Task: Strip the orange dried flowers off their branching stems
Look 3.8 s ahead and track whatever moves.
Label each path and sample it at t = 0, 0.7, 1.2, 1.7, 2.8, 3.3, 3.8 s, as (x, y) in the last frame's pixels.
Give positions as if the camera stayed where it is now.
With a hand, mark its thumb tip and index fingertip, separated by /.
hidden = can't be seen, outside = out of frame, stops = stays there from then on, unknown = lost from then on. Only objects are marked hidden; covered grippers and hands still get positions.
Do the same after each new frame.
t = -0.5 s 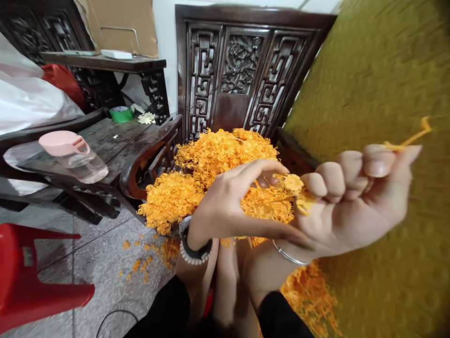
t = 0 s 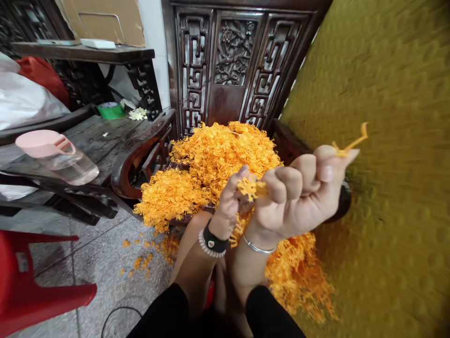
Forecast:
orange branching flower stem: (257, 191) (259, 181) (255, 189) (305, 212) (243, 169) (219, 186) (200, 177)
left hand: (245, 165)/(242, 189) (215, 162)/(232, 167) (239, 170)/(235, 195) (176, 162)/(184, 160) (214, 181)/(224, 185) (216, 179)/(217, 187) unknown
right hand: (354, 147)/(328, 178) (328, 143)/(311, 167) (294, 149)/(273, 162) (414, 218)/(386, 207) (337, 163)/(312, 163) (235, 165)/(216, 169) (210, 174)/(207, 182)

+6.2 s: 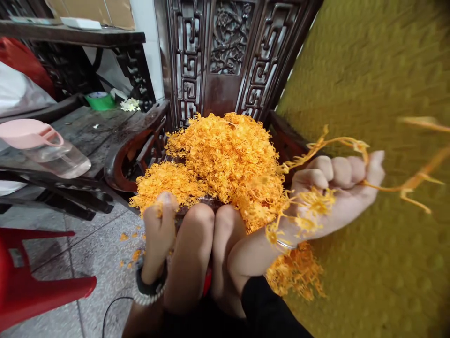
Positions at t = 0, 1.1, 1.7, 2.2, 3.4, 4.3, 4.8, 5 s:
orange branching flower stem: (341, 164) (279, 122) (325, 148) (336, 137) (308, 137) (294, 144) (295, 165) (292, 158)
left hand: (164, 189)/(168, 203) (263, 208)/(249, 170) (256, 202)/(252, 213) (206, 205)/(212, 218) (219, 221)/(223, 241) (250, 225)/(247, 241) (167, 187)/(168, 195) (152, 179)/(152, 173)
right hand: (402, 151)/(354, 187) (294, 123)/(278, 159) (334, 135)/(314, 170) (348, 139)/(335, 168) (217, 143)/(231, 167) (303, 132)/(294, 166) (329, 163)/(318, 180) unknown

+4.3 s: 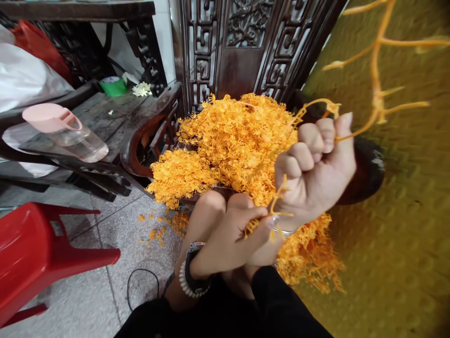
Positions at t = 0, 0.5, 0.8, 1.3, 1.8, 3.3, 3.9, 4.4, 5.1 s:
orange branching flower stem: (341, 122) (330, 151) (327, 143) (322, 125) (313, 86) (213, 173) (218, 143) (225, 160) (248, 175)
left hand: (270, 216)/(266, 233) (181, 174)/(181, 182) (165, 166)/(165, 161) (175, 168)/(162, 157) (256, 128)/(271, 114) unknown
right hand: (362, 102)/(334, 151) (381, 148)/(361, 170) unknown

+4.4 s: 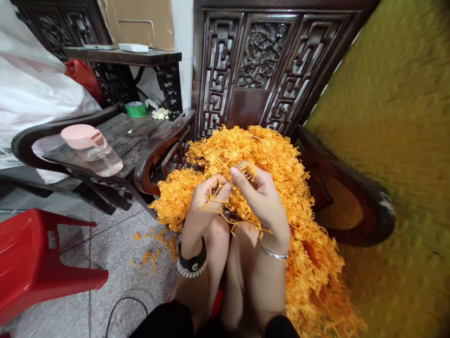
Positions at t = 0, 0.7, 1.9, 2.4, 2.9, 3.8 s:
orange branching flower stem: (236, 192) (258, 211) (322, 223) (275, 208) (263, 211) (296, 220)
left hand: (231, 182)/(229, 188) (238, 221)/(175, 151) (215, 193)/(225, 216) (243, 190)/(253, 205) (250, 193)/(252, 207) (254, 215)/(262, 242)
right hand: (232, 169)/(234, 183) (273, 163)/(268, 169) (318, 187)/(297, 214) (275, 186)/(287, 211) (255, 186)/(267, 214) (340, 206)/(305, 220)

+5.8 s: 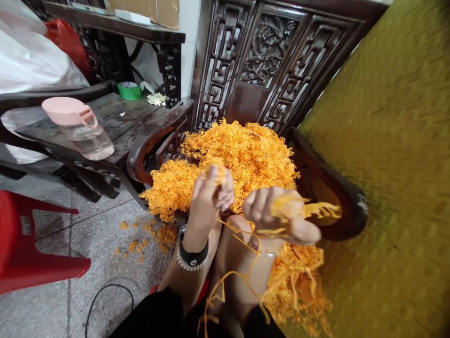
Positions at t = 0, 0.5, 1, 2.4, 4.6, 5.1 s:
orange branching flower stem: (278, 221) (248, 221) (243, 221) (231, 182) outside hidden
left hand: (217, 164)/(220, 188) (228, 184)/(232, 170) (235, 177)/(232, 191) (225, 181)/(229, 186) (170, 185)/(165, 172) (174, 202)/(163, 183)
right hand: (294, 218)/(288, 224) (241, 189)/(262, 219) (238, 202)/(259, 224) (237, 177)/(242, 185) outside unknown

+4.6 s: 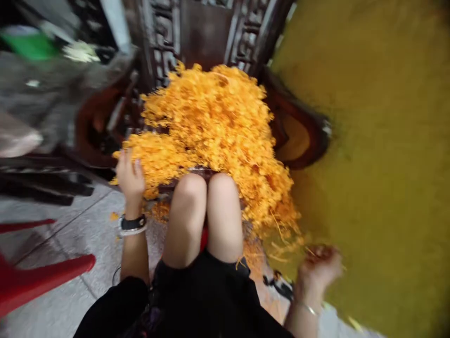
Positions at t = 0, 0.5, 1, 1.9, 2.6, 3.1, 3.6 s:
orange branching flower stem: hidden hidden hidden (291, 214) (360, 236) (337, 230) (320, 225)
left hand: (144, 162)/(133, 149) (153, 177)/(132, 160) (277, 208)/(300, 189) (277, 171)/(279, 162) (281, 185)/(298, 162) (273, 169)/(277, 161) (275, 174)/(277, 165)

